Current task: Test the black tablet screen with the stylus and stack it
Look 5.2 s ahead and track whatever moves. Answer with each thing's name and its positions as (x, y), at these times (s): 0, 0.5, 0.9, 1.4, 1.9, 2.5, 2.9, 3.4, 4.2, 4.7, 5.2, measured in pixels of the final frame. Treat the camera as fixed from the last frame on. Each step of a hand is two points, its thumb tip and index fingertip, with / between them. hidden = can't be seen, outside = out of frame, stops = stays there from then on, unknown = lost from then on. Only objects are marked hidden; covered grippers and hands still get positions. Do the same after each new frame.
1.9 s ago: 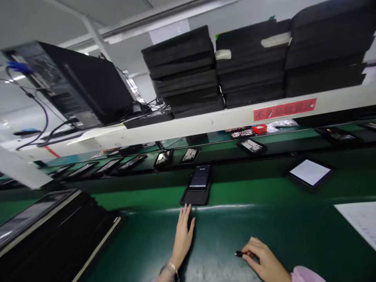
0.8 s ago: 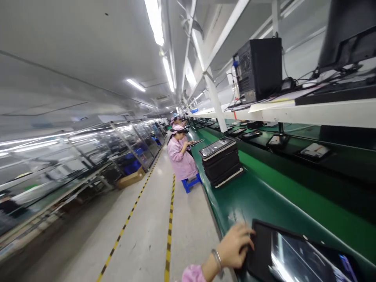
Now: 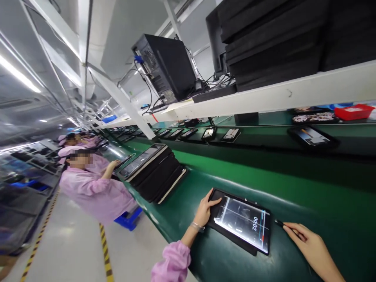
small black corded stylus: (284, 226) (280, 222) (279, 220) (285, 217) (283, 221) stops
left hand: (208, 206)/(220, 199) (208, 208)/(223, 201) (209, 208)/(224, 201) (217, 209)/(228, 201) unknown
right hand: (283, 229)/(280, 226) (285, 225)/(278, 224) (284, 223)/(277, 222) (289, 218)/(281, 216) (285, 221)/(279, 220) (287, 220)/(280, 221) (287, 217)/(283, 224) (284, 216)/(282, 224) (285, 216)/(285, 228) (287, 215)/(285, 228) (286, 215)/(283, 225)

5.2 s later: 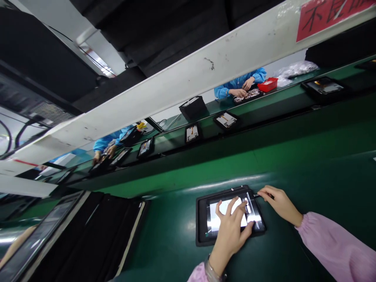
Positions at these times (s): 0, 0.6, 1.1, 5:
black tablet with lit timer screen in foam tray: (230, 215) (230, 215) (242, 219) hidden
small black corded stylus: (260, 195) (260, 197) (266, 200) hidden
left hand: (251, 221)/(249, 213) (209, 214)/(209, 199) (212, 214)/(204, 199) outside
right hand: (260, 190)/(261, 199) (259, 196)/(260, 199) (266, 200)/(265, 201) (129, 188)/(140, 184)

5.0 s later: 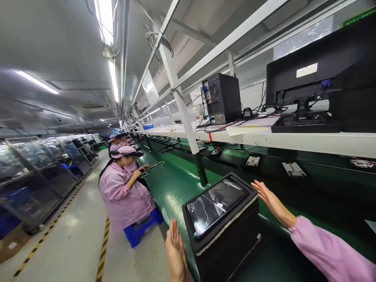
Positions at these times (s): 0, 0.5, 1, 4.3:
black tablet in foam tray: (217, 204) (249, 244) outside hidden
left hand: (173, 228)/(179, 218) (194, 270)/(194, 258) outside outside/(188, 279)
right hand: (261, 184)/(249, 184) (291, 215)/(278, 203) outside/(300, 273) (287, 236)/(282, 221)

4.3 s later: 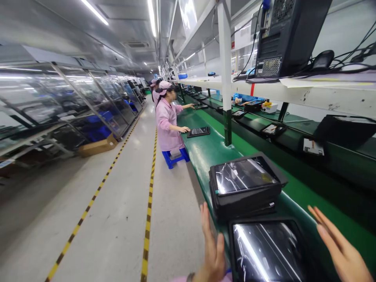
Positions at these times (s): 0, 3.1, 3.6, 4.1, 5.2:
black tablet in foam tray: hidden (241, 180) (275, 220) (278, 253) hidden
left hand: (218, 229)/(205, 208) (217, 186)/(209, 178) (228, 235)/(217, 206) (217, 226)/(207, 205) (215, 207)/(208, 194)
right hand: (315, 224)/(311, 208) (273, 175)/(269, 170) (326, 248)/(326, 224) (304, 221)/(299, 201) (304, 203)/(296, 192)

